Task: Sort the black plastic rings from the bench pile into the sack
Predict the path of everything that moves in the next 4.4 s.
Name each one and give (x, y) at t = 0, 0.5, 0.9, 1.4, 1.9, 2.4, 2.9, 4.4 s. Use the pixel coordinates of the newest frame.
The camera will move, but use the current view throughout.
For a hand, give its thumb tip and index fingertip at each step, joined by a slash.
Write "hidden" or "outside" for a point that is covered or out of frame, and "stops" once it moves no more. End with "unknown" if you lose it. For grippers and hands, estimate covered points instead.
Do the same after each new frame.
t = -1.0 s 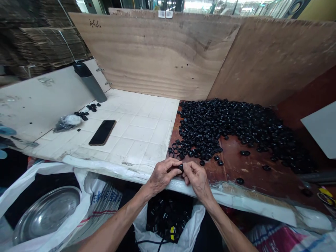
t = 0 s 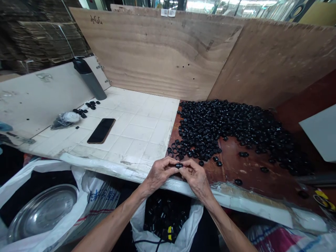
right hand: (180, 168)/(180, 168) (183, 168)/(182, 162) (183, 169)/(181, 164) (183, 168)/(182, 168) (181, 164)/(180, 165) (183, 166)/(180, 170) (184, 167)/(182, 174) (191, 167)/(189, 169)

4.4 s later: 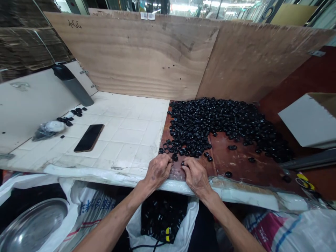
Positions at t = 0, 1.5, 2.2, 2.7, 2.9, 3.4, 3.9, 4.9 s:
black plastic ring: (183, 163) (173, 168) (176, 167) (175, 168) (174, 168) (174, 169) (176, 168) hidden
left hand: (171, 163)/(172, 163) (173, 171)/(174, 164) (175, 171)/(176, 165) (175, 172)/(176, 166) (174, 172)/(175, 166) (175, 172)/(176, 166) (174, 171)/(176, 166) (172, 176)/(172, 168)
right hand: (185, 165)/(183, 167) (178, 166)/(175, 167) (178, 171)/(177, 166) (178, 170)/(177, 171) (177, 168)/(178, 173) (180, 168)/(177, 174) (179, 172)/(176, 172) (203, 166)/(206, 161)

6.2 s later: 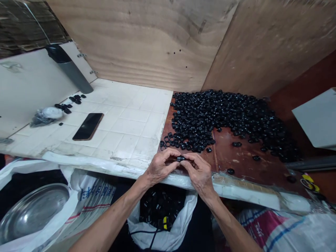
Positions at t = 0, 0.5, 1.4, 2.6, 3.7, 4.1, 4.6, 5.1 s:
left hand: (178, 162)/(181, 156) (179, 163)/(182, 158) (179, 167)/(181, 163) (171, 156)/(173, 152) (175, 159)/(174, 153) stops
right hand: (184, 160)/(182, 158) (185, 163)/(183, 156) (184, 167)/(182, 166) (193, 151)/(193, 149) (179, 158)/(179, 154) (177, 159)/(179, 157) (178, 159)/(177, 156) (178, 157)/(176, 157)

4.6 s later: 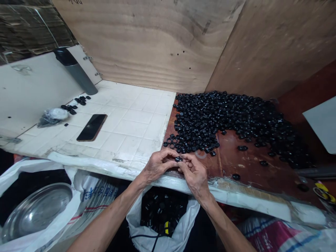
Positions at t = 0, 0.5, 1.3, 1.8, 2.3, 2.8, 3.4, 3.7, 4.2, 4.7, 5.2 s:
black plastic ring: (178, 159) (178, 159) (178, 159) (177, 159) (176, 161) (174, 174) (170, 176) hidden hidden hidden hidden
left hand: (178, 163)/(179, 158) (177, 163)/(178, 158) (177, 163)/(178, 159) (178, 162)/(178, 157) (177, 165)/(176, 161) (168, 178)/(176, 178) (168, 181)/(170, 179) (167, 167)/(166, 161) (173, 155)/(174, 148) (176, 153)/(178, 151) (175, 159)/(177, 152)
right hand: (181, 162)/(180, 158) (181, 160)/(178, 160) (181, 153)/(180, 166) (182, 159)/(180, 164) (178, 165)/(178, 163) (176, 167)/(175, 184) (172, 174)/(173, 181) (179, 162)/(179, 160) (187, 155)/(185, 153) (187, 155)/(189, 151) (186, 155)/(187, 150)

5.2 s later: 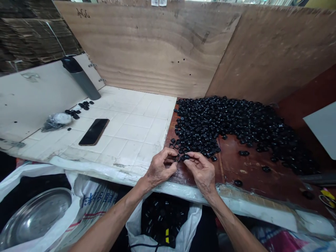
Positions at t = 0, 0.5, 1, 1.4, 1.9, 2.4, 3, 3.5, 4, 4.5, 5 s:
black plastic ring: (186, 157) (179, 161) (180, 162) (178, 162) (178, 160) (178, 161) (178, 160) (171, 176) (169, 180) (168, 183) hidden
left hand: (175, 164)/(177, 157) (176, 166)/(179, 159) (177, 166)/(180, 159) (176, 165)/(180, 159) (176, 161)/(178, 158) (177, 163)/(180, 159) (176, 163)/(179, 159) (167, 179)/(173, 174) (163, 184)/(170, 178) (162, 188)/(168, 183) (159, 209)/(166, 203)
right hand: (187, 160)/(187, 154) (182, 164)/(180, 161) (183, 165)/(181, 159) (182, 160)/(182, 167) (182, 162)/(176, 161) (183, 159)/(182, 163) (181, 164)/(181, 167) (175, 170)/(174, 186) (172, 174)/(171, 187) (170, 177)/(171, 189) (168, 177)/(171, 184)

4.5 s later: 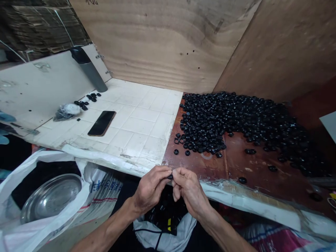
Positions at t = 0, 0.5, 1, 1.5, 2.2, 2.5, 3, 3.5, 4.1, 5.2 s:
left hand: (165, 180)/(172, 176) (162, 199)/(169, 195) (175, 144)/(180, 140) (175, 156)/(176, 148) (176, 156)/(177, 150) (176, 155)/(177, 150) (175, 154)/(177, 151) (175, 158)/(176, 155) (168, 156)/(173, 151) (175, 152)/(178, 149)
right hand: (174, 171)/(174, 182) (172, 171)/(174, 178) (181, 154)/(179, 152) (180, 153)/(177, 149) (179, 152)/(177, 154) (181, 152)/(178, 152) (179, 154)/(179, 161) (178, 156)/(176, 157) (186, 158)/(186, 155) (185, 151)/(184, 146)

